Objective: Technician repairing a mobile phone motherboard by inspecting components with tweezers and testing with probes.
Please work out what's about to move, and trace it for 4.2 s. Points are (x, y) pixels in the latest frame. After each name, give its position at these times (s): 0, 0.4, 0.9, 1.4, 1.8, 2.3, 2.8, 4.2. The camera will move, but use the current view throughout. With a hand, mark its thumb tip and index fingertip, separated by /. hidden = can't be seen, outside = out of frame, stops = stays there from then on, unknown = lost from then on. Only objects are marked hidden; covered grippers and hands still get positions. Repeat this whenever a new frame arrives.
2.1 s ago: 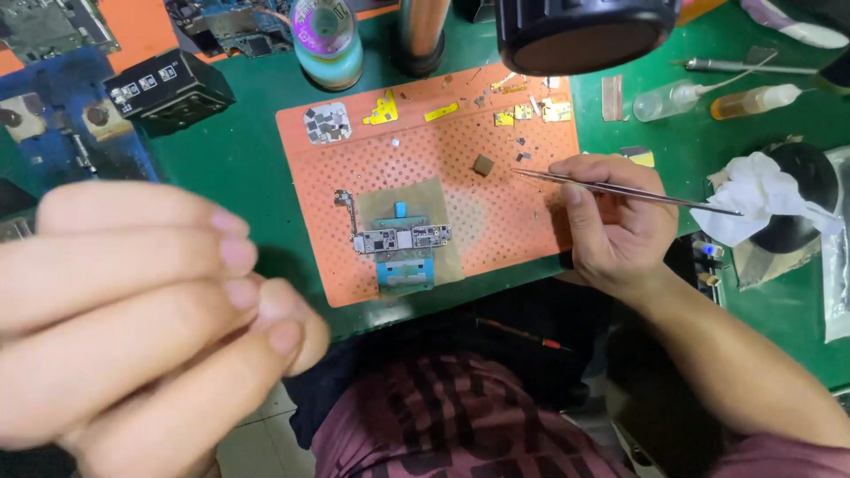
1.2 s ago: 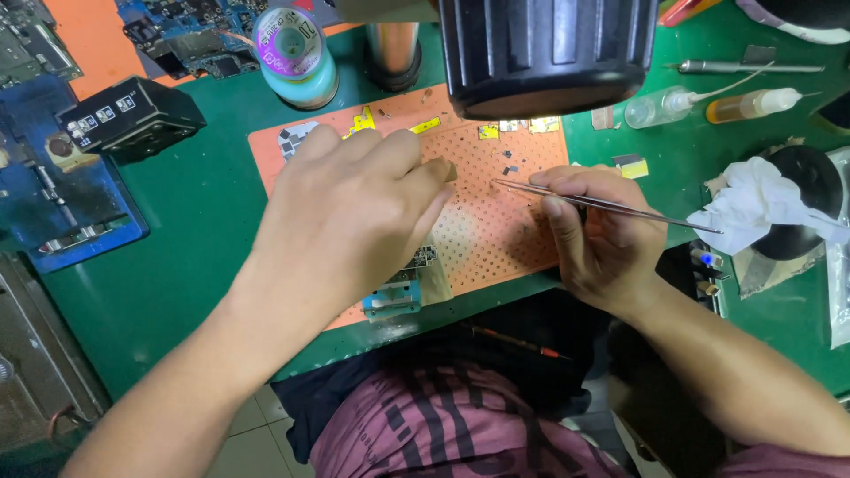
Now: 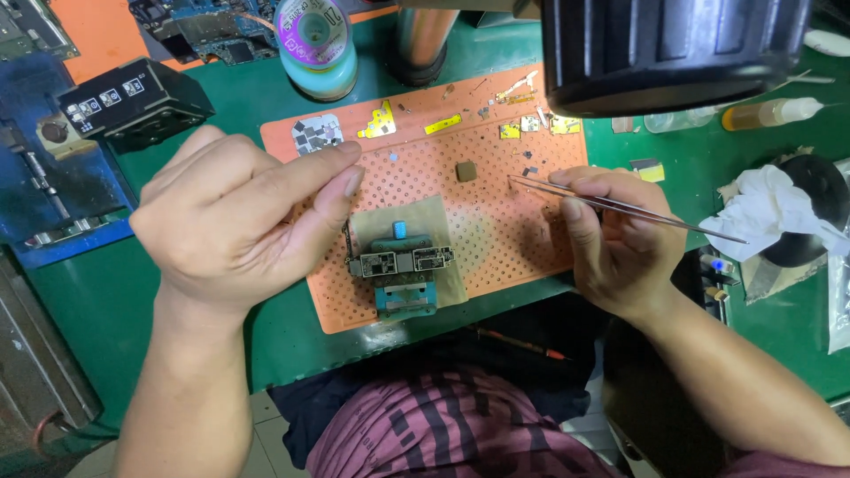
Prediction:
metal tweezers: (627, 210) (641, 210) (655, 242) (697, 294) (689, 204) (671, 190) stops
blue holder with phone motherboard: (404, 271) (404, 271) (404, 271) (404, 271) (404, 271) (399, 272) (382, 285) (406, 242)
crumpled white tissue: (765, 210) (765, 210) (765, 210) (765, 210) outside (789, 124) hidden hidden
left hand: (349, 164)/(345, 153) (345, 163)/(342, 155) (335, 182)/(343, 170) (320, 179)/(331, 168) (410, 331)/(408, 211) (388, 337)/(402, 224) (408, 352)/(392, 200) outside
right hand: (571, 203)/(585, 188) (580, 206)/(597, 189) (590, 232)/(610, 216) (703, 279)/(691, 246) (725, 188)/(708, 184) (702, 230)/(681, 209) (515, 342)/(504, 329) (515, 354)/(491, 325)

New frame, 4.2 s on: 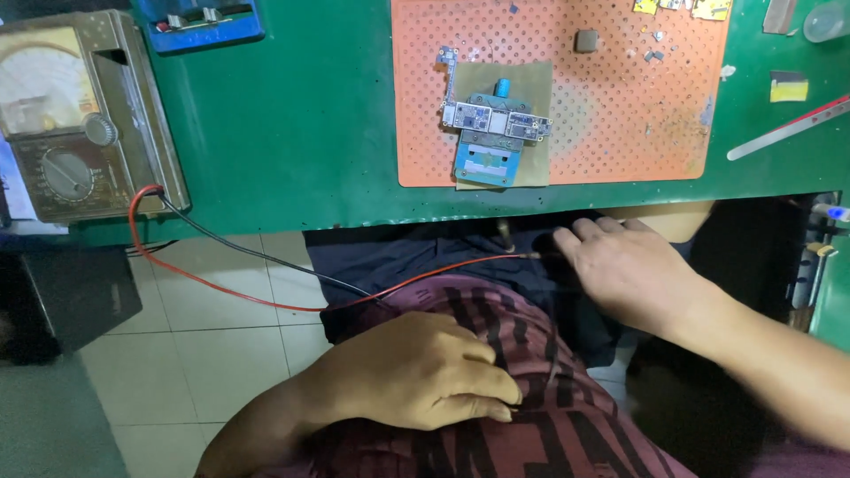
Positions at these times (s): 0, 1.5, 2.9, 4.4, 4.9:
red multimeter probe: hidden (582, 240) hidden (390, 138) (389, 147)
black multimeter probe: hidden hidden (721, 300) (651, 172) (638, 166)
left hand: (509, 416)/(518, 402) (552, 247)/(556, 242) outside (468, 134)/(445, 112) (470, 138)/(451, 122)
right hand: (576, 272)/(558, 241) (541, 346)/(537, 321) (721, 308)/(725, 260) (600, 172)/(591, 138) (581, 156)/(594, 122)

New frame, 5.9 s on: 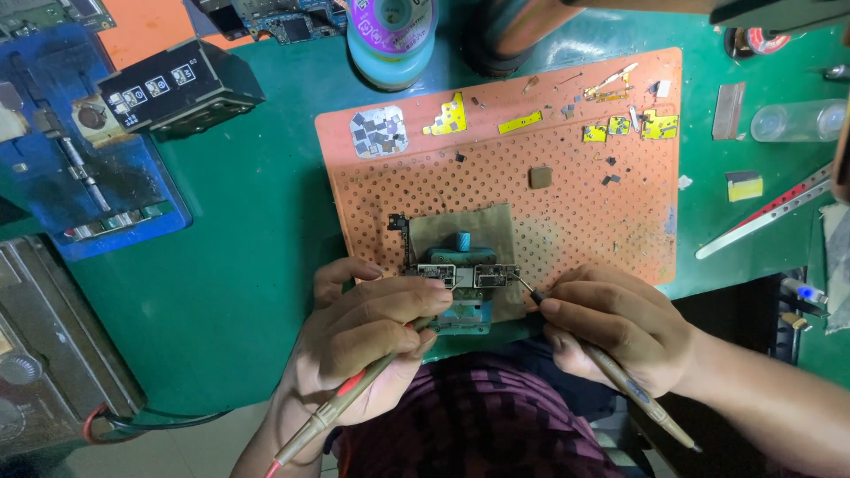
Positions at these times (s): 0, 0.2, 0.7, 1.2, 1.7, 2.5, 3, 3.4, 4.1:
left hand: (440, 332)/(415, 345) (439, 331)/(417, 345) (439, 335)/(420, 347) (424, 349)/(406, 353) (416, 355)/(407, 353) (436, 341)/(418, 342) (438, 341)/(418, 347) (419, 355)/(405, 354) (434, 335)/(412, 346)
right hand: (549, 336)/(551, 310) (549, 334)/(551, 309) (549, 335)/(552, 311) (565, 340)/(549, 305) (566, 338)/(551, 296) (550, 337)/(554, 312) (553, 339)/(554, 311) (569, 338)/(558, 301) (551, 338)/(554, 304)

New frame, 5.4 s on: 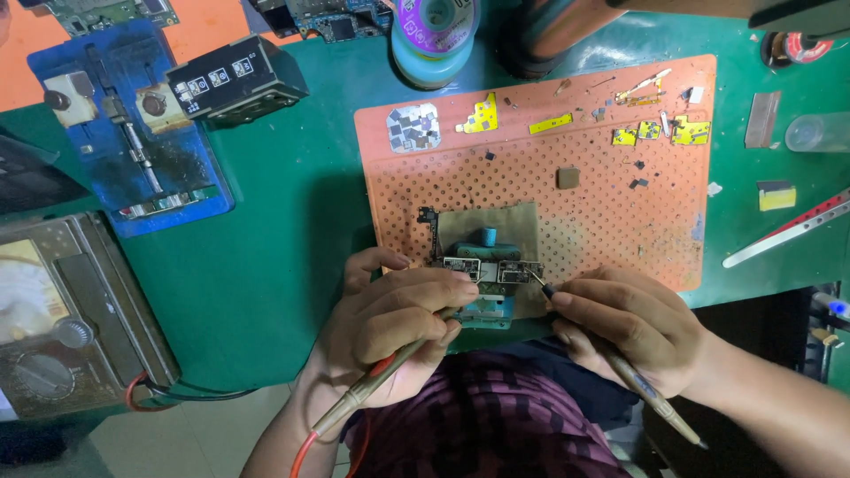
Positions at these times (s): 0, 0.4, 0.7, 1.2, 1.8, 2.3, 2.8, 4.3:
red multimeter probe: (380, 372) (382, 375) (380, 375) (377, 370) (377, 373) (383, 374) (378, 372) outside
black multimeter probe: (619, 364) (622, 360) (619, 353) (619, 360) (619, 361) (623, 362) (620, 356) (637, 333)
left hand: (462, 323)/(441, 329) (455, 328)/(436, 333) (450, 337)/(436, 335) (458, 327)/(438, 328) (461, 323)/(441, 329) (458, 326)/(437, 335) (451, 330)/(437, 332) outside
right hand: (560, 332)/(563, 303) (568, 338)/(557, 301) (574, 336)/(559, 297) (566, 337)/(557, 299) (563, 333)/(568, 302) (573, 338)/(560, 301) (572, 332)/(557, 300) (598, 312)/(598, 277)

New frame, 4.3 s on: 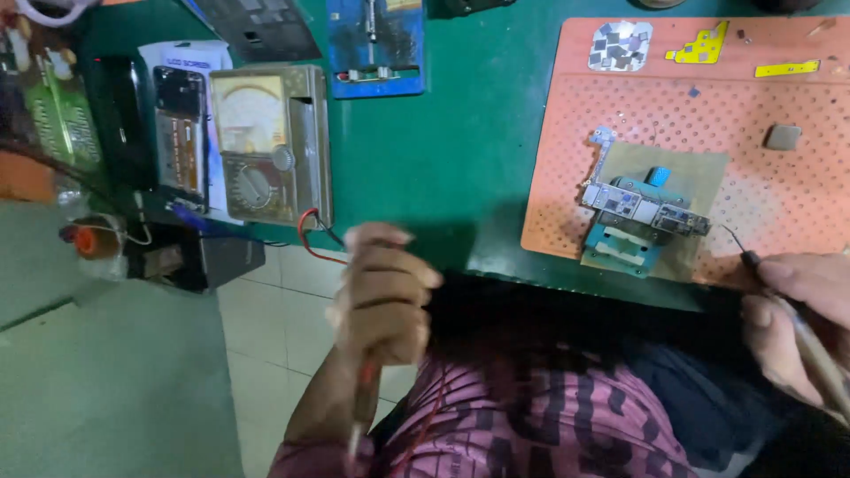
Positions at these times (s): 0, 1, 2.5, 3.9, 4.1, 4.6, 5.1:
red multimeter probe: (368, 372) (214, 218) (509, 281) (538, 270) (533, 274) stops
black multimeter probe: (807, 343) (801, 350) (797, 371) (795, 366) (785, 355) (781, 354) (788, 356)
left hand: (402, 313)/(421, 322) (221, 200)/(222, 205) (592, 283)/(613, 272) (604, 253)/(612, 245) (604, 255)/(602, 250) stops
right hand: (760, 308)/(775, 269) (744, 312)/(771, 265) (728, 311)/(747, 280) (732, 318)/(719, 279) (727, 317)/(735, 269) (724, 317)/(731, 271) (737, 319)/(748, 281)

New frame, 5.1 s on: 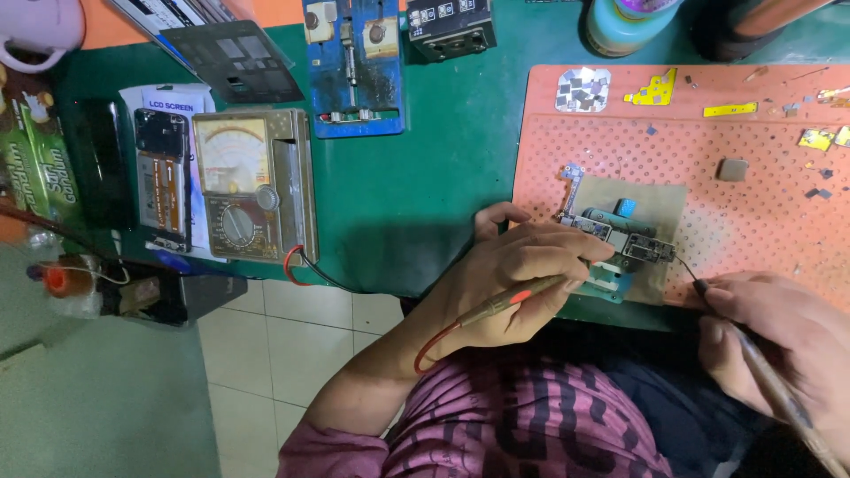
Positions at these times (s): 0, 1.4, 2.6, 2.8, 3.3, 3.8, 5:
red multimeter probe: (515, 299) (516, 291) (517, 293) (514, 295) (453, 312) (433, 337) (580, 327)
black multimeter probe: (757, 364) (776, 369) (763, 366) (763, 368) (766, 370) (780, 375) (782, 393)
blue holder with phone motherboard: (615, 251) (615, 251) (615, 251) (615, 251) (615, 251) (615, 251) (600, 230)
left hand: (578, 278)/(579, 276) (583, 274)/(584, 276) (584, 274)/(585, 276) (581, 272)/(584, 278) (526, 286)/(505, 294) (496, 302)/(506, 303) (579, 285)/(538, 286)
right hand: (709, 330)/(716, 293) (708, 319)/(722, 292) (690, 319)/(699, 294) (691, 319)/(701, 295) (696, 324)/(707, 298) (707, 327)/(720, 298) (719, 341)/(732, 313)

